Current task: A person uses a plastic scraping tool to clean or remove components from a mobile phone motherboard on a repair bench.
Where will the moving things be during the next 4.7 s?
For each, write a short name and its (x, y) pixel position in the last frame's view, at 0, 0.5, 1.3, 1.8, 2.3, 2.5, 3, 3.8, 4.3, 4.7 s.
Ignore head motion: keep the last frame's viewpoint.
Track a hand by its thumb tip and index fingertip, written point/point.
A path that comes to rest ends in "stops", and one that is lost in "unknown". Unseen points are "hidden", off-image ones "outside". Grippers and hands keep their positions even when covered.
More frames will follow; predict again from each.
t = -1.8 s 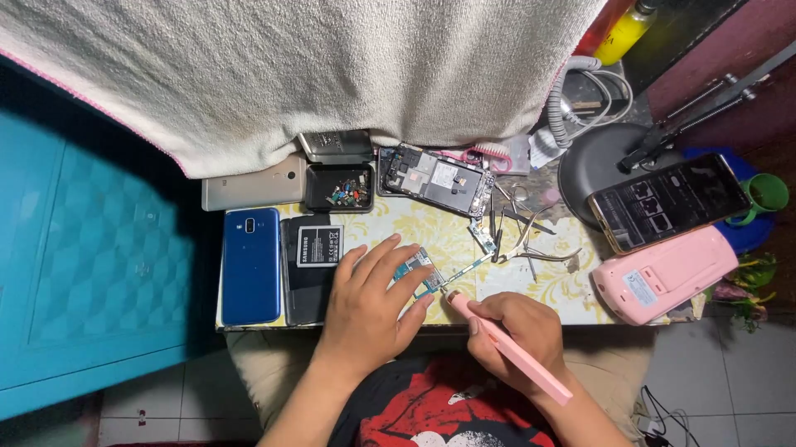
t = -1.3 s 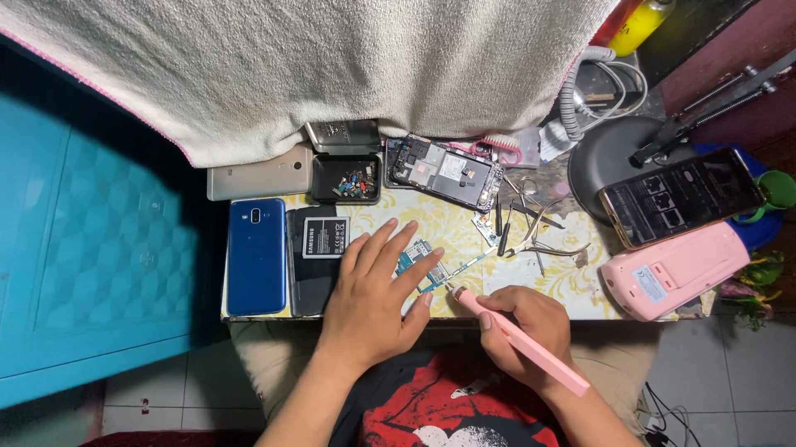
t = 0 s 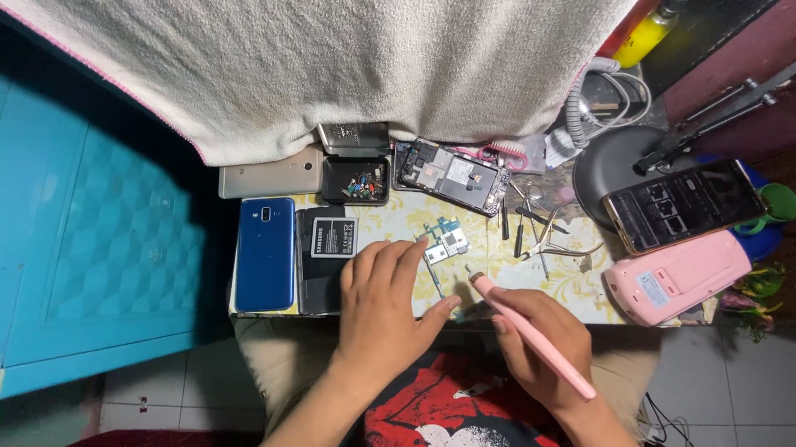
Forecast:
pink pen-shaped scraping tool: (531, 335) (512, 288) (481, 325) (484, 321) (486, 320) (487, 319) (531, 310) (538, 300) (536, 287) (544, 271)
blue-green phone motherboard: (444, 245) (455, 238) (457, 241) (457, 240) (461, 239) (462, 238) (466, 236) (465, 239) (464, 235) (468, 230)
left hand: (455, 300)/(424, 242) (427, 284)/(438, 211) (440, 302)/(432, 220) (443, 300)/(425, 223) (450, 297)/(432, 222) (449, 295)/(431, 221) (460, 296)/(435, 217) (424, 272)/(418, 269) (417, 265)/(424, 247) (427, 261)/(433, 252)
right hand: (499, 321)/(495, 295) (473, 274)/(477, 263) (453, 293)/(464, 286) (452, 291)/(465, 284) (457, 293)/(467, 286) (457, 291)/(468, 285) (494, 293)/(499, 260) (505, 279)/(504, 258) (490, 265)/(494, 263) (497, 251)/(506, 248)

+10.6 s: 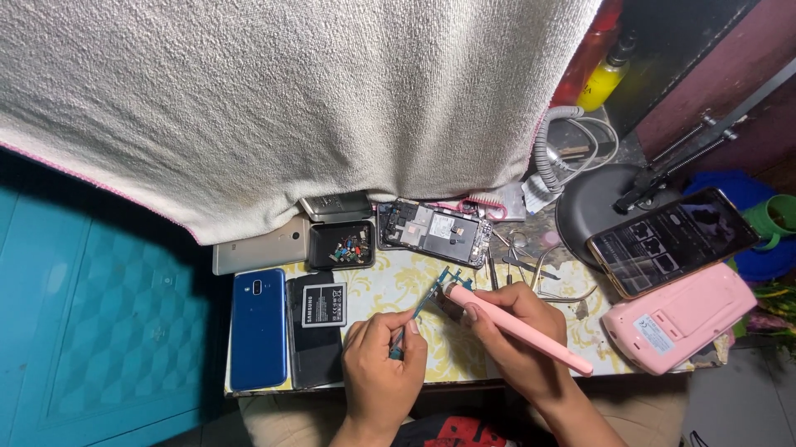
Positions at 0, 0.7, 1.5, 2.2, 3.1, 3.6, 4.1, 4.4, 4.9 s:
pink pen-shaped scraping tool: (517, 328) (520, 327) (518, 326) (520, 324) (518, 346) (505, 348) stops
right hand: (472, 311)/(478, 304) (475, 310)/(481, 304) (472, 310)/(480, 301) (477, 305)/(483, 298) (478, 332)/(477, 311) (472, 337)/(470, 314) stops

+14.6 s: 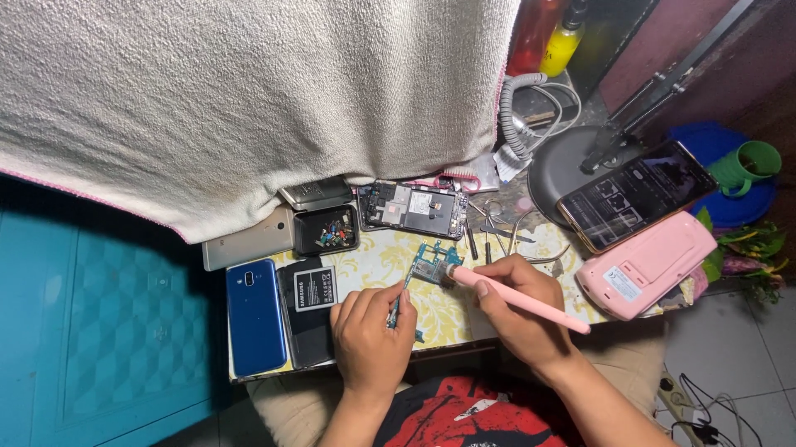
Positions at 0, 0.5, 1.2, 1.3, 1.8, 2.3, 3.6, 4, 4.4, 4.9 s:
pink pen-shaped scraping tool: (517, 299) (502, 313) (499, 313) stops
right hand: (475, 288)/(474, 279) (473, 310)/(470, 291) (472, 313)/(466, 292) (473, 313)/(466, 293) (473, 311)/(464, 291) stops

